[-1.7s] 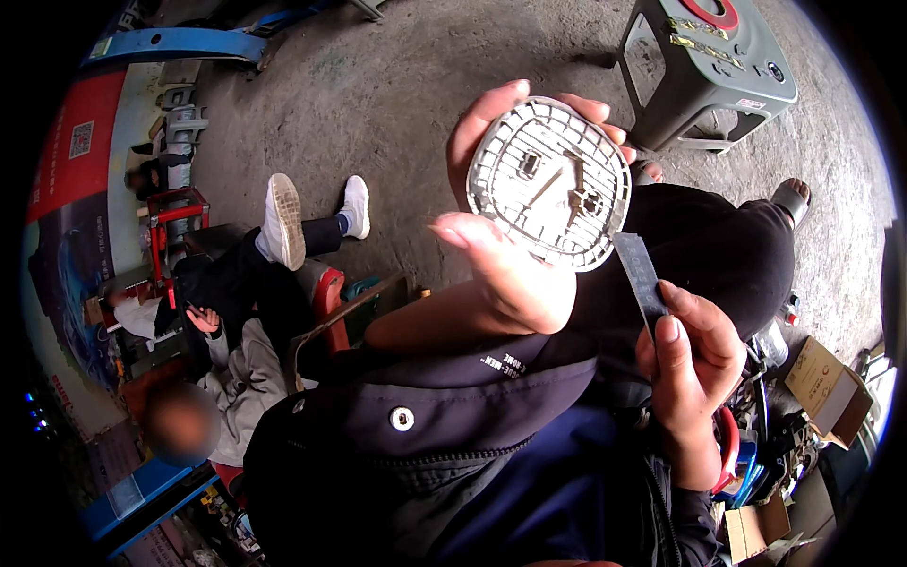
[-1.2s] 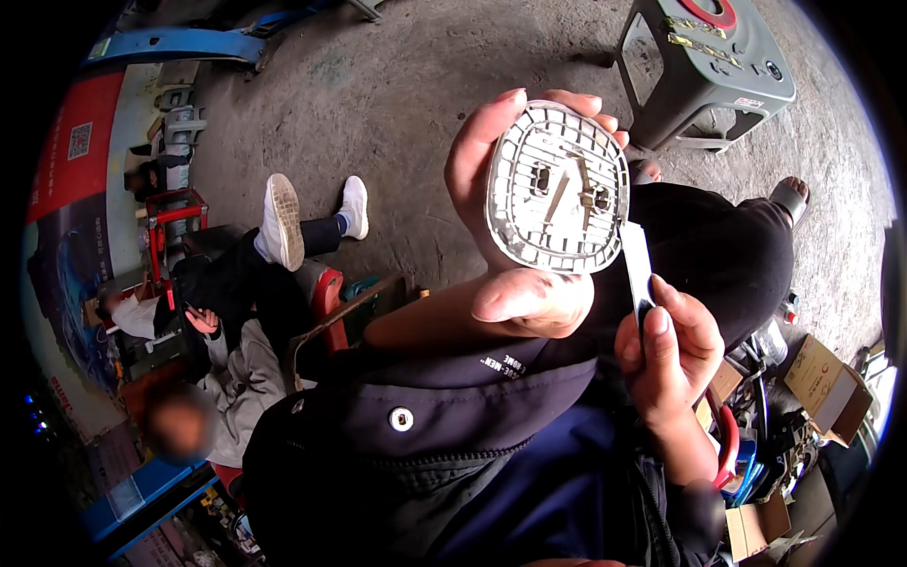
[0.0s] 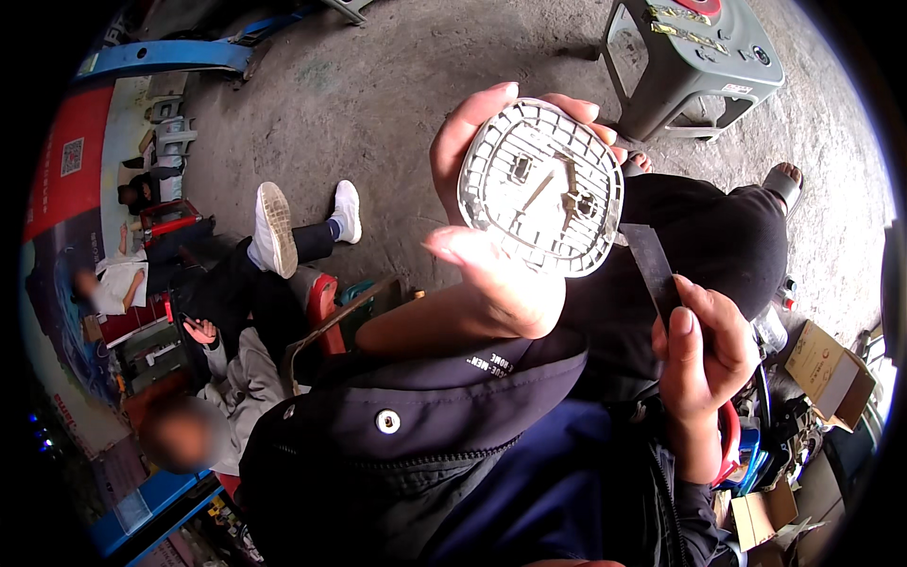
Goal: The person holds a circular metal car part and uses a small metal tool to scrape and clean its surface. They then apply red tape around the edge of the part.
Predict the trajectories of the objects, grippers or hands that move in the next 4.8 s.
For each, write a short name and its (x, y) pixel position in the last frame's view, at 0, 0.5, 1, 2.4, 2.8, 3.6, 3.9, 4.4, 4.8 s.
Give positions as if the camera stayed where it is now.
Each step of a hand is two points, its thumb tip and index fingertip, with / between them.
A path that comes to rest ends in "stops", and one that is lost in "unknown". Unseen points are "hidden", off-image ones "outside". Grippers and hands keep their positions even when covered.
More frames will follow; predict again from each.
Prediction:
ribbed silver car emblem: (541, 187) (542, 202) (556, 232) (545, 188) (550, 194) (558, 196) (559, 192) (559, 200) (556, 189)
left hand: (379, 262)/(489, 75) (401, 344)/(475, 83) (451, 400)/(501, 121) (385, 249)/(493, 80) (403, 275)/(486, 86) (438, 345)/(481, 93) (432, 293)/(490, 91) (433, 327)/(478, 106) (447, 308)/(483, 92)
right hand: (673, 309)/(675, 281) (673, 315)/(672, 290) (669, 319)/(668, 296) (659, 316)/(656, 291) (657, 316)/(653, 287) (658, 304)/(647, 273) (672, 304)/(656, 272) (648, 315)/(648, 280) (679, 292)/(656, 257)

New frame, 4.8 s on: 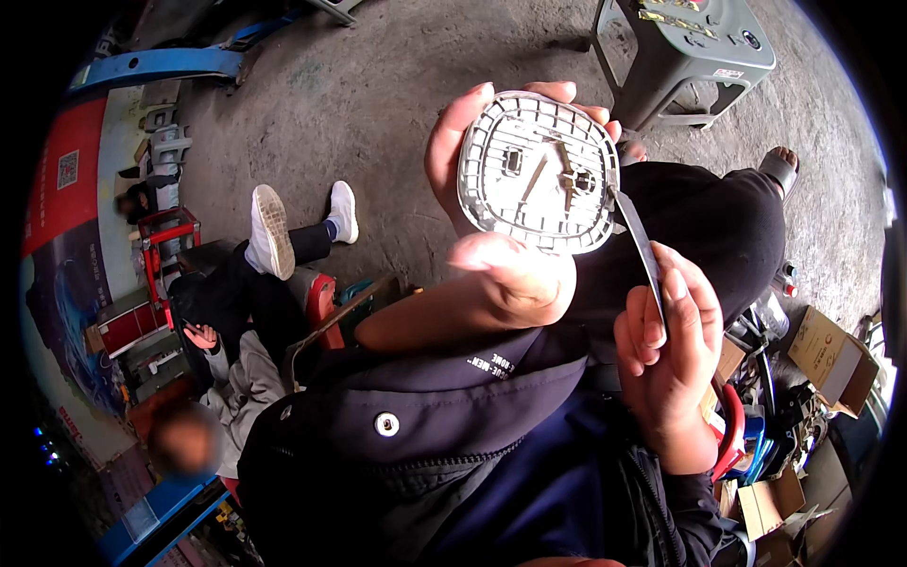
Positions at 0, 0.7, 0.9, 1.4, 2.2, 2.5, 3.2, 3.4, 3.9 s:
ribbed silver car emblem: (539, 172) (547, 194) (556, 209) (558, 201) (589, 237) (582, 189) (570, 180) (585, 184) (587, 193)
flat metal scraper blade: (643, 245) (623, 248) (623, 252) (645, 250) (653, 252) (655, 248) (666, 275) stops
left hand: (431, 296)/(463, 80) (500, 368)/(453, 106) (558, 383)/(483, 142) (542, 392)/(477, 113) (571, 394)/(587, 213) (515, 356)/(568, 73) (375, 237)/(529, 51) (407, 300)/(548, 62) (403, 264)/(572, 74)
right hand: (676, 276)/(651, 241) (632, 297)/(632, 260) (648, 290)/(631, 253) (674, 287)/(652, 257) (689, 270)/(649, 245) (681, 268)/(649, 242) (677, 322)/(683, 288) (675, 319)/(685, 290) (686, 320)/(686, 292)

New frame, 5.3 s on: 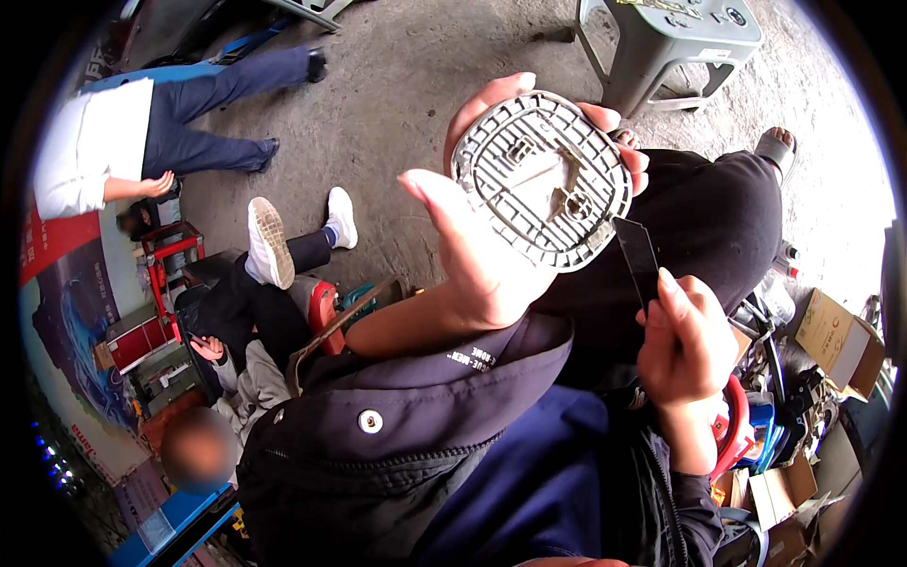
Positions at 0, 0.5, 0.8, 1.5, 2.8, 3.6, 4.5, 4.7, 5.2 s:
ribbed silver car emblem: (541, 181) (552, 181) (547, 192) (542, 191) (542, 204) (562, 198) (502, 147) (493, 136) (476, 145)
flat metal scraper blade: (639, 261) (658, 264) (647, 272) (664, 273) (665, 295) (660, 286) (611, 221) (610, 206) (603, 224)
left hand: (382, 178)/(518, 71) (399, 155)/(531, 73) (373, 214)/(515, 70) (373, 191)/(516, 63) (383, 225)/(527, 61) (393, 145)/(575, 82) (360, 133)/(489, 54) (357, 126)/(472, 52) (329, 150)/(461, 47)
right hand: (649, 297)/(656, 273) (675, 299)/(681, 269) (664, 308)/(668, 280) (683, 305)/(684, 276) (686, 316)/(685, 297) (690, 310)/(687, 291) (655, 242)/(633, 228) (651, 216)/(624, 207) (643, 252)/(638, 232)

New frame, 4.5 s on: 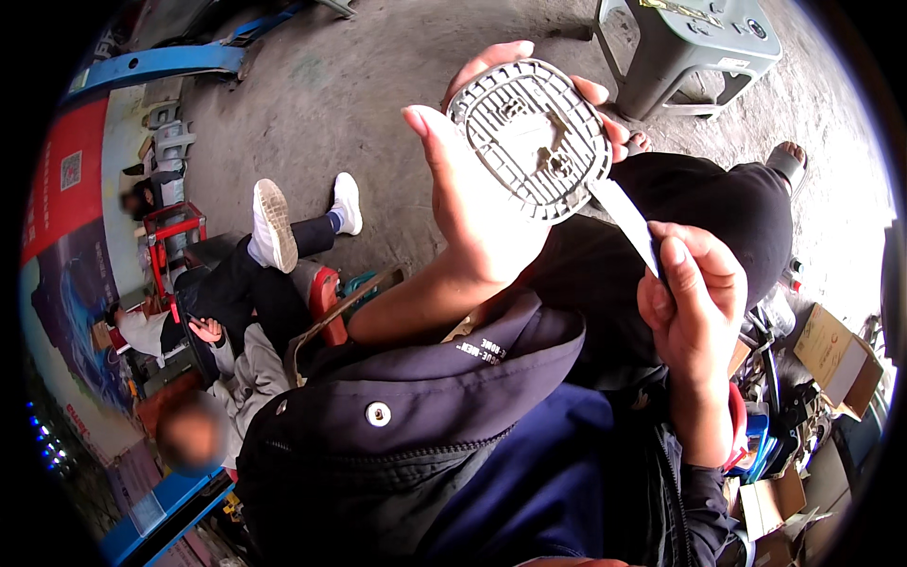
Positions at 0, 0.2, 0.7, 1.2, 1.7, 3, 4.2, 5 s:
ribbed silver car emblem: (529, 140) (519, 129) (504, 137) (516, 142) (515, 146) (508, 152) (567, 161) (603, 181)
flat metal scraper blade: (629, 223) (629, 208) (622, 225) (624, 222) (613, 203) (637, 209) (645, 113) hidden
left hand: (383, 116)/(519, 46) (378, 109)/(501, 43) (349, 132)/(492, 36) (369, 152)/(493, 48) (421, 273)/(432, 71) (388, 293)/(419, 70) (442, 80)/(632, 96) (569, 82)/(647, 140)
right hand: (672, 246)/(650, 231) (669, 220)/(643, 209) (660, 256)/(656, 236) (647, 259)/(643, 234) (626, 251)/(627, 218) (651, 258)/(654, 227) (680, 159)/(685, 133) (623, 258)/(636, 233)

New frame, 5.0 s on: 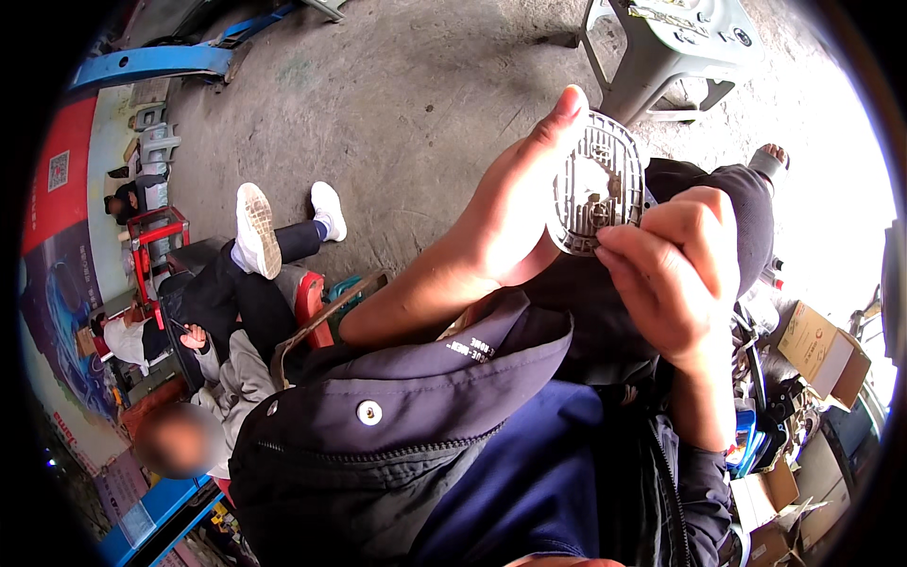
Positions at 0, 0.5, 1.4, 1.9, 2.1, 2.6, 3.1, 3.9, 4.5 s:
ribbed silver car emblem: (594, 183) (570, 165) (536, 140) (532, 115) (522, 119) (508, 131) (532, 132) (525, 131) (544, 146)
flat metal scraper blade: hidden hidden hidden hidden hidden (580, 116) (548, 101) (595, 131) (565, 81)
left hand: (564, 88)/(636, 144) (516, 69)/(622, 129) (482, 92)/(552, 98) (473, 70)/(544, 81) (462, 66)/(545, 80) (396, 85)/(544, 63) (456, 88)/(548, 78) (419, 76)/(563, 76) (445, 69)/(595, 86)
right hand: (612, 257)/(626, 231) (673, 169)/(682, 151) (582, 234)/(576, 202) (565, 194)/(574, 186) (583, 152)/(586, 138) (623, 128)/(626, 104) (585, 187)/(576, 168) (665, 84)/(665, 77) (629, 141)/(628, 112)

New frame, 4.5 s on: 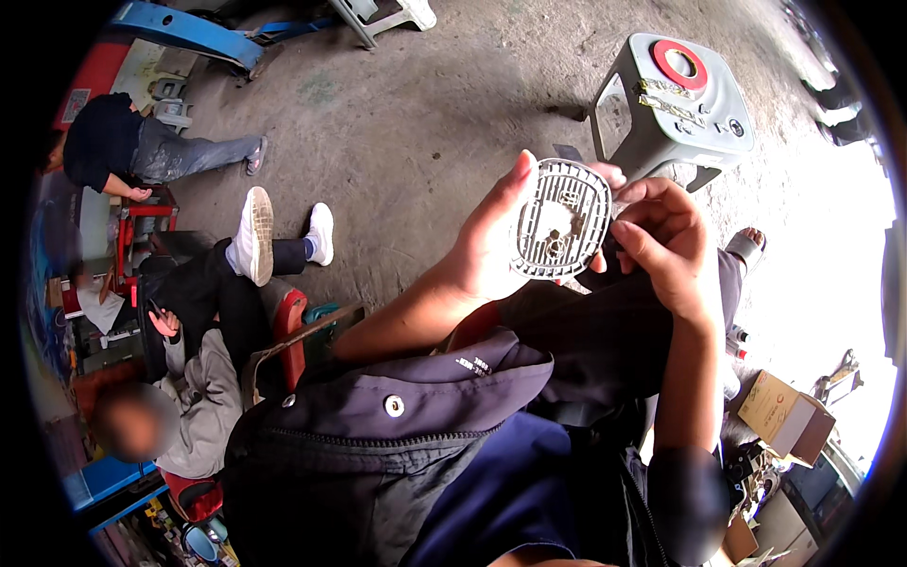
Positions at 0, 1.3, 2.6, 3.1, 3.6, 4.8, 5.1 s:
ribbed silver car emblem: (560, 218) (580, 197) (567, 248) (557, 245) (553, 219) (562, 220) (565, 219)
flat metal scraper blade: (584, 167) (697, 197) (638, 244) (645, 249) (648, 236) (646, 238) (642, 232)
left hand: (501, 142)/(605, 175) (576, 200)/(570, 138) (560, 192)/(576, 204) (552, 189)/(566, 201) (536, 167)/(552, 171) (535, 173)/(552, 171) (536, 176)/(553, 170)
right hand: (623, 222)/(627, 198) (693, 213)/(679, 216) (660, 262)/(655, 237) (672, 268)/(668, 239) (669, 262)/(668, 233) (658, 262)/(660, 236) (655, 259)/(657, 232)

